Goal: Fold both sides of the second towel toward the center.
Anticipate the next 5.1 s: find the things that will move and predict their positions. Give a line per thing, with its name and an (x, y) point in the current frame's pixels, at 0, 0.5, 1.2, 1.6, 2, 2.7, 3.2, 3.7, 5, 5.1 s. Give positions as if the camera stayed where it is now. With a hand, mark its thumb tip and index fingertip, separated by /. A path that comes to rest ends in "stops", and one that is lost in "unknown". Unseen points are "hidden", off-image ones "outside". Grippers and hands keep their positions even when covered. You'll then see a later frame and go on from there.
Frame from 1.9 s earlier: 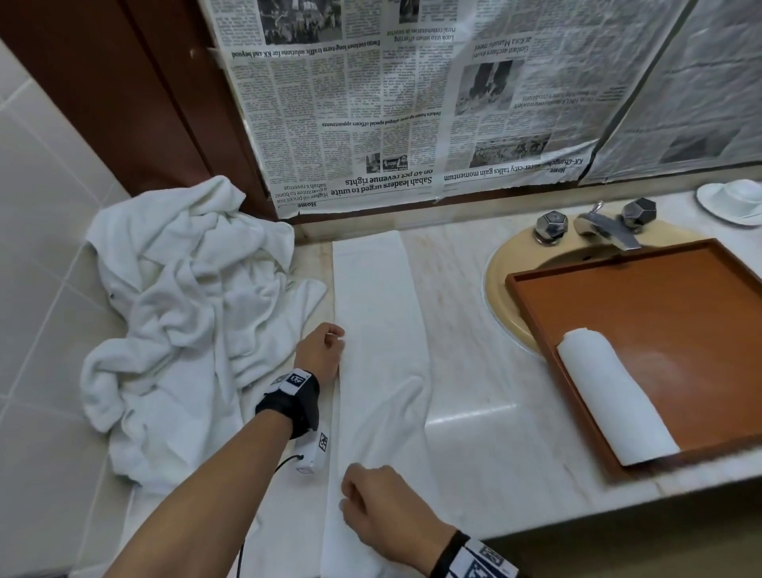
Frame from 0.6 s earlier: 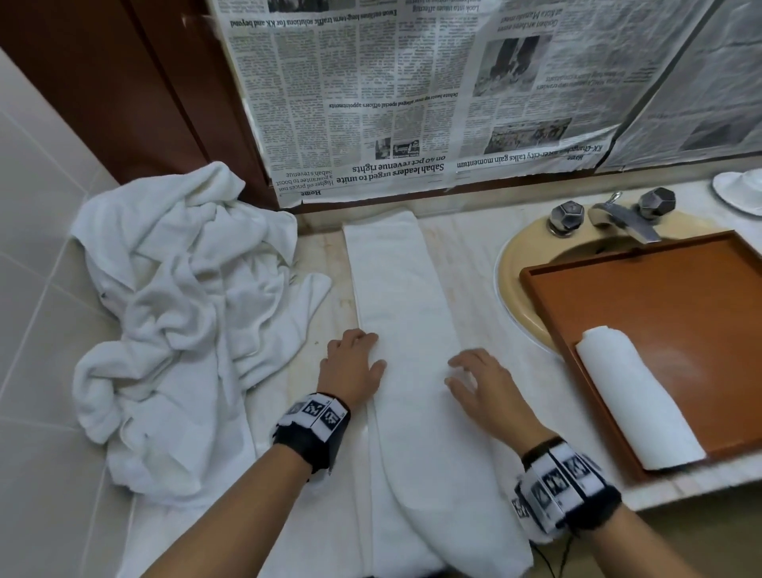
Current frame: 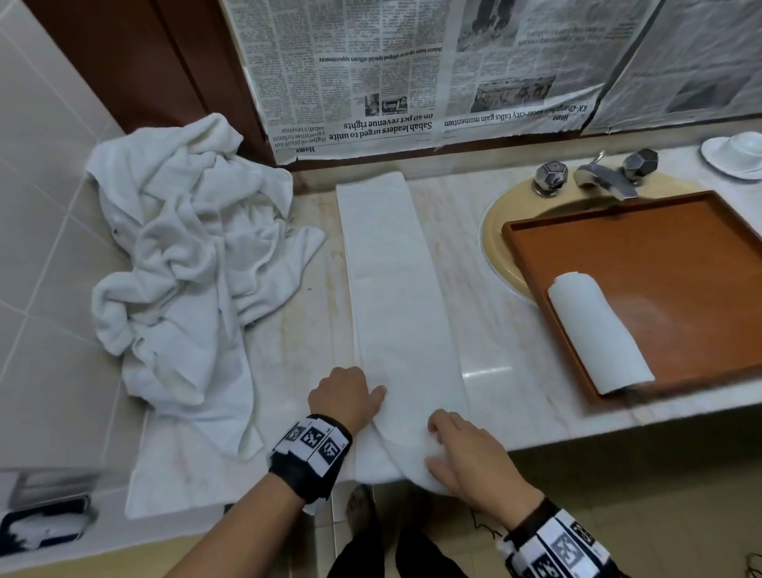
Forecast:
white hand towel: (402, 334) (394, 347) (389, 359) (395, 353) (406, 343) (410, 357) (408, 383) (406, 344) (414, 328) (415, 328)
left hand: (381, 382)/(358, 389) (363, 397)/(355, 403) (350, 381)/(347, 387) (353, 362)/(353, 351) (381, 371)/(368, 346) (388, 448)/(375, 437) (392, 505)/(383, 489) (380, 401)/(368, 403) (370, 387)/(359, 379) (370, 388)/(358, 379)
right hand: (424, 451)/(426, 433) (373, 503)/(375, 494) (431, 389)/(430, 367) (428, 373)/(425, 355) (442, 361)/(442, 333) (468, 445)/(474, 449) (465, 476)/(465, 456) (456, 379)/(463, 354) (473, 450)/(484, 432) (474, 452)/(483, 439)

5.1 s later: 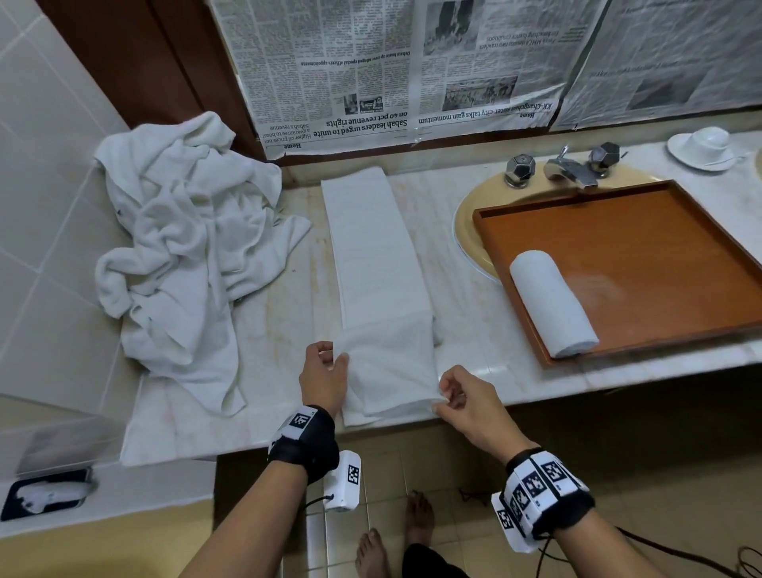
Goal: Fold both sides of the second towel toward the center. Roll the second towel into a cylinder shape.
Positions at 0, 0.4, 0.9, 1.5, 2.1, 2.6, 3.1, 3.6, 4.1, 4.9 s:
white hand towel: (383, 298) (382, 299) (381, 302) (380, 305) (382, 315) (379, 315) (378, 305) (367, 277) (370, 270) (375, 274)
left hand: (343, 353)/(333, 346) (350, 359)/(330, 346) (356, 386)/(351, 393) (353, 400)/(349, 409) (364, 389)/(351, 377) (363, 365)/(359, 337) (369, 305)/(357, 287) (354, 249)/(346, 229) (349, 285)/(342, 267) (366, 364)/(367, 345)
right hand: (433, 407)/(441, 395) (438, 413)/(439, 403) (420, 396)/(437, 375) (421, 370)/(442, 359) (431, 390)/(451, 402) (402, 350)/(407, 330) (384, 310)/(396, 306) (366, 243)/(381, 227) (389, 284)/(396, 265) (418, 365)/(414, 355)

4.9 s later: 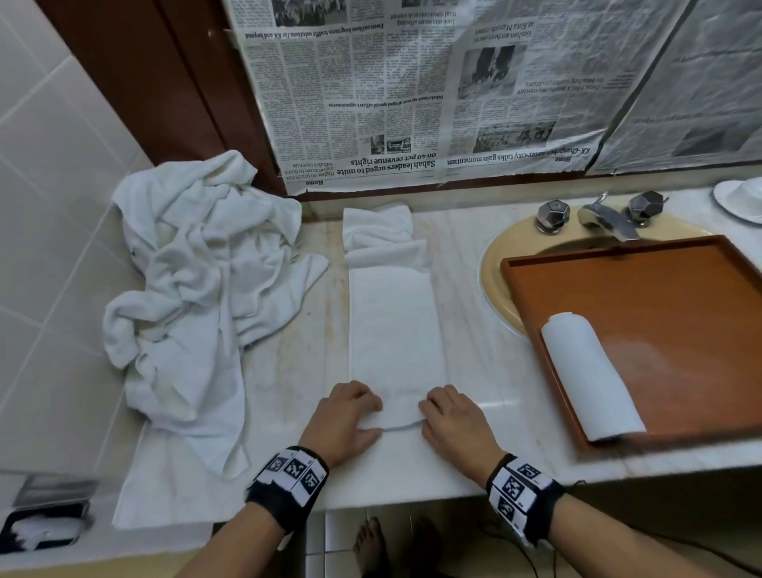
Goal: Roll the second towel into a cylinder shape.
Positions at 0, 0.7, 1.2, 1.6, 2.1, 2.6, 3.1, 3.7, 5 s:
white hand towel: (394, 328) (394, 337) (394, 344) (394, 346) (396, 344) (396, 345) (398, 352) (397, 359) (398, 359)
left hand: (380, 430)/(381, 407) (371, 404)/(369, 403) (372, 414)/(381, 415) (385, 439)/(381, 424) (370, 409)/(376, 401) (387, 438)/(385, 413) (375, 411)/(372, 403) (400, 438)/(392, 419) (397, 432)/(387, 412)
right hand: (436, 431)/(433, 421) (438, 403)/(434, 399) (435, 420)/(429, 419) (437, 435)/(435, 431) (429, 413)/(422, 406) (433, 442)/(429, 422) (428, 408)/(420, 398) (425, 427)/(431, 425) (423, 413)/(423, 413)

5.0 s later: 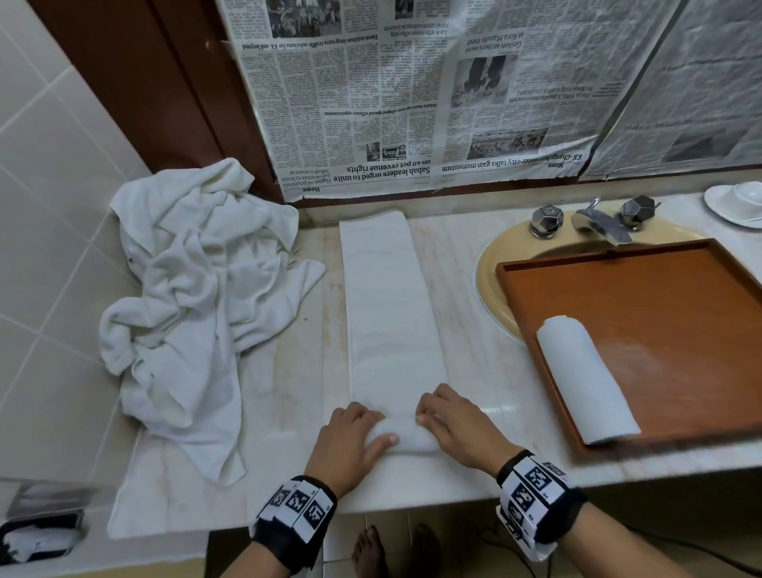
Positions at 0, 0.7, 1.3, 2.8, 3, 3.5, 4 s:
white hand towel: (394, 364) (395, 366) (395, 371) (395, 381) stops
left hand: (394, 436)/(385, 417) (395, 426)/(389, 404) (395, 431)/(387, 399) (396, 425)/(378, 401) (400, 444)/(376, 406) (391, 428)/(378, 397) (387, 406)/(378, 388)
right hand: (420, 416)/(420, 417) (414, 421)/(415, 403) (417, 418)/(413, 401) (404, 429)/(408, 410) (397, 422)/(410, 415) (406, 428)/(406, 403) (415, 440)/(413, 404)

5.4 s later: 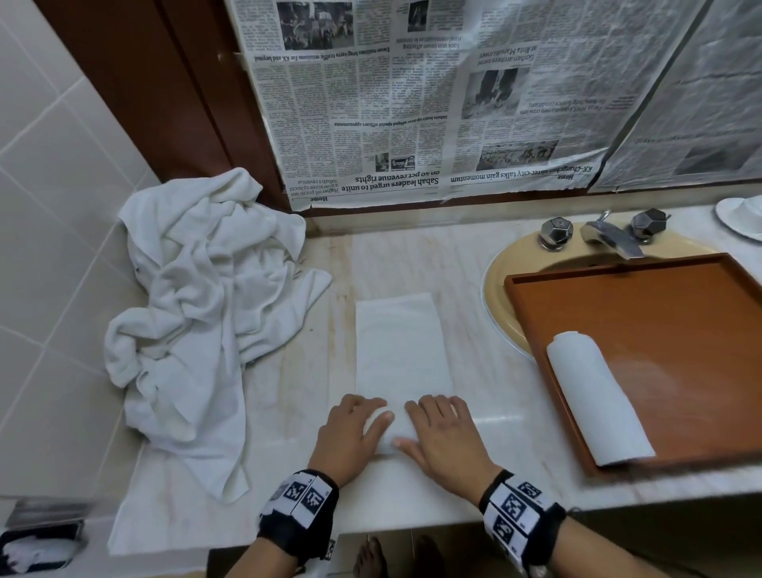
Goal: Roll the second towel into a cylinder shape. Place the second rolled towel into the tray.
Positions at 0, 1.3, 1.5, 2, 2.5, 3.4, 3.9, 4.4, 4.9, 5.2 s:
white hand towel: (400, 399) (401, 396) (400, 398) (402, 394) (401, 399) (399, 401) (410, 410) (417, 438) (577, 377) (593, 380)
left hand: (391, 415)/(388, 402) (394, 404)/(388, 384) (392, 399)/(387, 384) (392, 405)/(384, 379) (394, 387)/(384, 382) (398, 400)/(389, 374) (398, 372)/(379, 367) (408, 395)/(408, 413) (584, 356)/(563, 353) (648, 445)/(588, 369)
right hand: (395, 434)/(416, 420) (401, 426)/(418, 395) (404, 407)/(415, 388) (397, 421)/(416, 385) (395, 425)/(417, 388) (409, 394)/(418, 378) (403, 427)/(436, 394) (404, 446)/(429, 435) (636, 382)/(653, 360) (670, 377)/(666, 363)

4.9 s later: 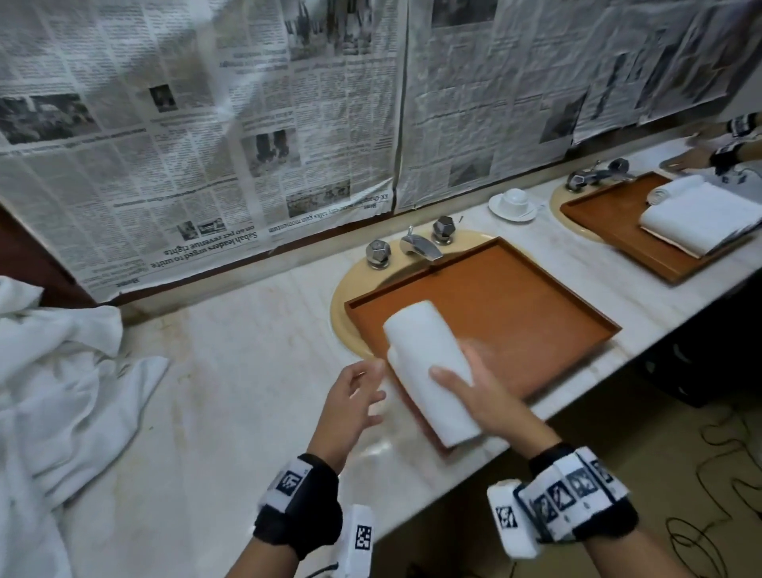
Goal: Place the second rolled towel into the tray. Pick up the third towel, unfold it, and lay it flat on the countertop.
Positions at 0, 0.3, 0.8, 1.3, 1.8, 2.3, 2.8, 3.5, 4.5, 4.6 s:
white hand towel: (433, 369) (452, 366) (443, 379) (443, 376) (472, 349) stops
white towel with a faint stain: (30, 459) (30, 459) (30, 459) (30, 459) (30, 459) (30, 459) outside (15, 465) (259, 451) (256, 448)
left hand: (382, 361)/(379, 361) (463, 411)/(414, 364) (469, 411)/(416, 364) (458, 397)/(413, 366) (322, 423)/(288, 397) (62, 504)/(25, 470) outside outside outside/(188, 489) (187, 574)/(188, 488)
right hand: (427, 367)/(442, 342) (468, 348)/(469, 337) (469, 358)/(464, 355) (474, 353)/(470, 339) (371, 374)/(378, 335) (108, 476)/(133, 409) outside (41, 356)/(46, 365) (295, 494)/(259, 461) (294, 498)/(252, 463)

